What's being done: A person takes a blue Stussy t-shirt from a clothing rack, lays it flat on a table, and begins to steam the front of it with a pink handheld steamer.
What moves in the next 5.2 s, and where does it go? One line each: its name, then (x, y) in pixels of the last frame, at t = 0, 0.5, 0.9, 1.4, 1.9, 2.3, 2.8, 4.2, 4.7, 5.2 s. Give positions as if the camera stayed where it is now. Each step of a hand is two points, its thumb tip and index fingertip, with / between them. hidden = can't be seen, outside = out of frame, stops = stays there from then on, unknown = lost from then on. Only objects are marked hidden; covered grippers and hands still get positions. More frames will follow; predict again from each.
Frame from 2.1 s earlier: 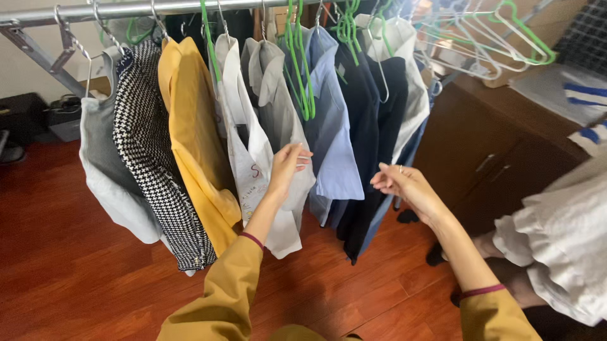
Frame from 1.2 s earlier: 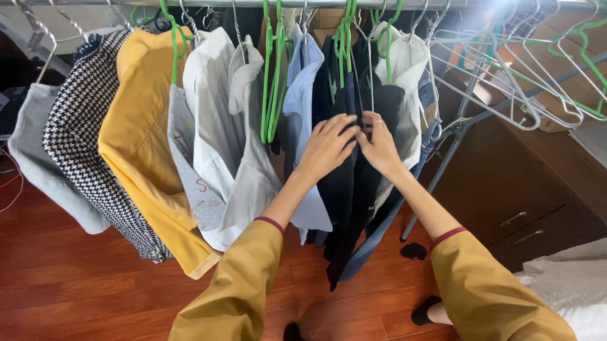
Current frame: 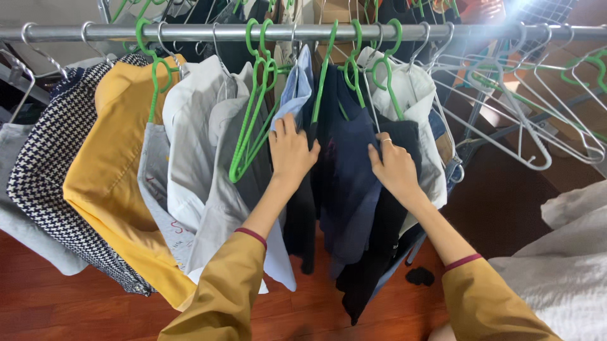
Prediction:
navy blue Stussy t-shirt: (348, 175) (348, 175) (360, 182) (363, 185) (355, 193) (345, 186) (349, 203) (377, 224) (377, 254) (360, 329)
green plastic hanger: (353, 81) (353, 81) (353, 81) (353, 81) (364, 98) (370, 120) (378, 111) (369, 108) stops
left hand: (315, 144)/(300, 142) (316, 138)/(304, 136) (387, 130)/(368, 107) (397, 150)/(383, 146) (393, 184)/(385, 170) (379, 189)/(377, 196) (370, 156)/(364, 158) (370, 151)/(356, 156) (384, 172)/(369, 175) (382, 222)/(368, 222)
right hand: (371, 149)/(376, 141) (397, 143)/(395, 143) (384, 154)/(386, 164) (399, 158)/(391, 129) (374, 143)/(376, 122) (381, 149)/(371, 133) (388, 149)/(380, 128) (412, 195)/(424, 193) (395, 264)/(395, 240) outside

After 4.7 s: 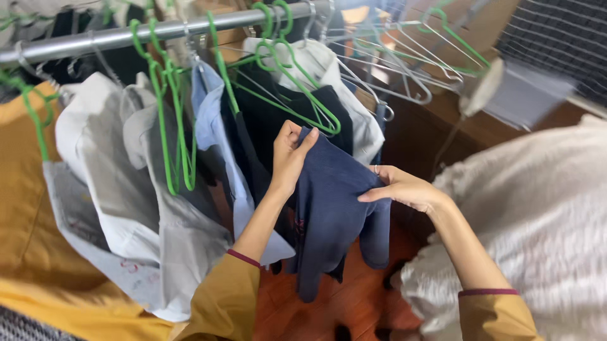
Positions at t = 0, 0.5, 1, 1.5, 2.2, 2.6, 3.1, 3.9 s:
navy blue Stussy t-shirt: (334, 208) (334, 286) outside outside hidden hidden hidden hidden
left hand: (316, 132)/(304, 140) (331, 171)/(319, 176) outside outside unknown
right hand: (352, 201)/(345, 184) (407, 240)/(426, 243) outside unknown

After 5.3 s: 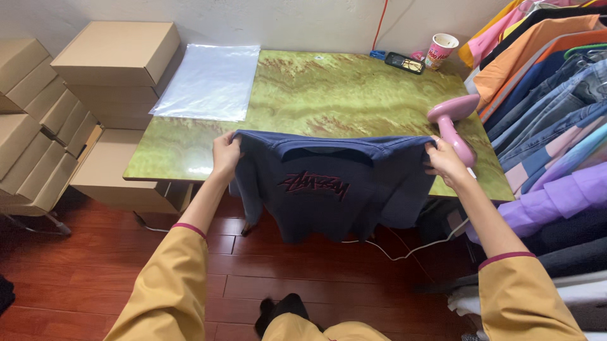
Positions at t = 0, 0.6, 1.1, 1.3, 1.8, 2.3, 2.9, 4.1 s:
navy blue Stussy t-shirt: (327, 188) (328, 157) (332, 121) (331, 122) (332, 118) (329, 117) (328, 119) (318, 115)
left hand: (241, 134)/(245, 132) (255, 97)/(259, 96) (273, 48)/(276, 47) (273, 54)/(276, 54) (288, 68)/(281, 61) (308, 84)/(302, 71) (261, 96)/(252, 89) (213, 91)/(209, 94)
right hand: (427, 143)/(419, 140) (409, 104)/(406, 101) (396, 60)/(392, 58) (392, 67)/(389, 66) (371, 79)/(381, 69) (352, 88)/(351, 70) (326, 102)/(328, 93) (292, 103)/(298, 93)

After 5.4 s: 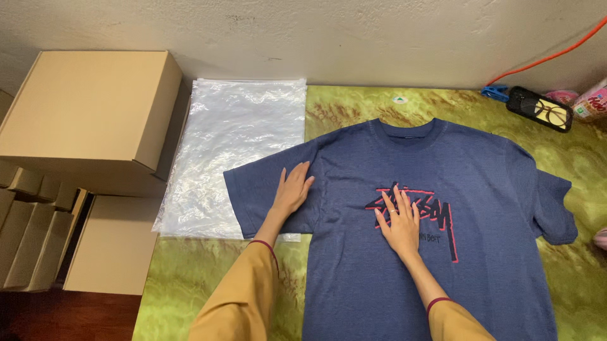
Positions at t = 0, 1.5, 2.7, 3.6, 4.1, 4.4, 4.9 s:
navy blue Stussy t-shirt: (417, 232) (399, 239) (386, 238) (391, 215) stops
left hand: (312, 177)/(309, 163) (385, 196)/(378, 178) (402, 185)/(389, 170) (362, 160)/(346, 144) (379, 145)/(372, 130) (357, 127)/(348, 112) (376, 150)/(364, 135)
right hand: (376, 212)/(383, 194) (509, 199)/(529, 187) (537, 196)/(544, 178) (447, 175)/(454, 153) (420, 152)/(426, 130) (438, 131)/(449, 115) (430, 158)/(438, 143)

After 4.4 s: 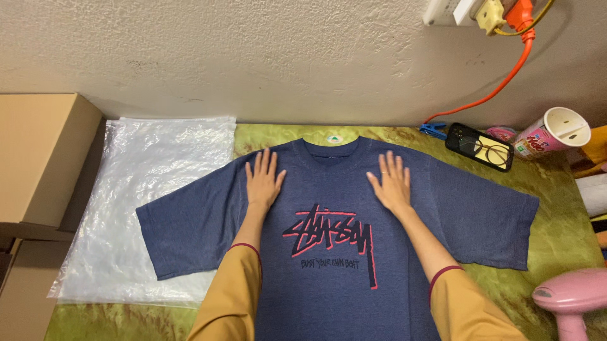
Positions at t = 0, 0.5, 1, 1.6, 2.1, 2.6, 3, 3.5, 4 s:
navy blue Stussy t-shirt: (337, 248) (337, 248) (337, 248) (337, 248) (337, 248) (337, 248) (337, 248) (337, 248) (328, 262)
left hand: (285, 171)/(276, 154) (296, 201)/(284, 184) (264, 252)/(255, 234) (259, 288)/(248, 267) (272, 302)/(262, 281) (311, 323)/(299, 298) outside outside outside
right hand: (369, 174)/(381, 156) (356, 207)/(364, 190) (409, 268)/(420, 247) (429, 310)/(436, 288) (421, 319)/(432, 296) outside/(457, 330) outside outside outside

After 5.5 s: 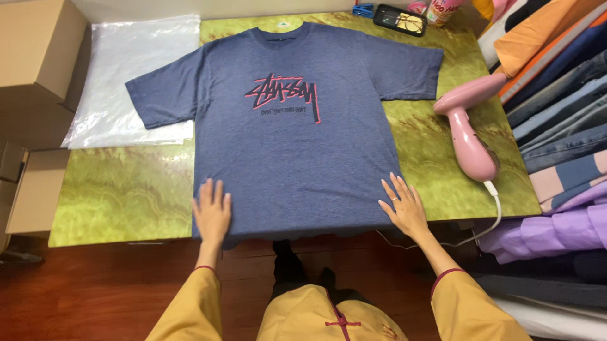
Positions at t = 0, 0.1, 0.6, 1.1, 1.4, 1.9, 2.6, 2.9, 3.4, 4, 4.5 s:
left hand: (228, 196)/(221, 182) (214, 199)/(203, 189) (194, 204)/(188, 208) (233, 161)/(218, 151) (245, 138)/(234, 122) (239, 96)/(224, 84) (238, 67)/(229, 56) (253, 64)/(251, 52) (259, 59)/(258, 46) (254, 77)/(245, 66) (254, 98)/(243, 84)
right hand: (381, 203)/(383, 182) (382, 200)/(384, 180) (374, 177)/(383, 161) (371, 157)/(379, 141) (341, 138)/(345, 118) (347, 102)/(361, 89) (331, 67)/(340, 54) (297, 69)/(297, 53) (298, 55)/(301, 39) (306, 74)/(310, 58) (327, 111)/(327, 91)

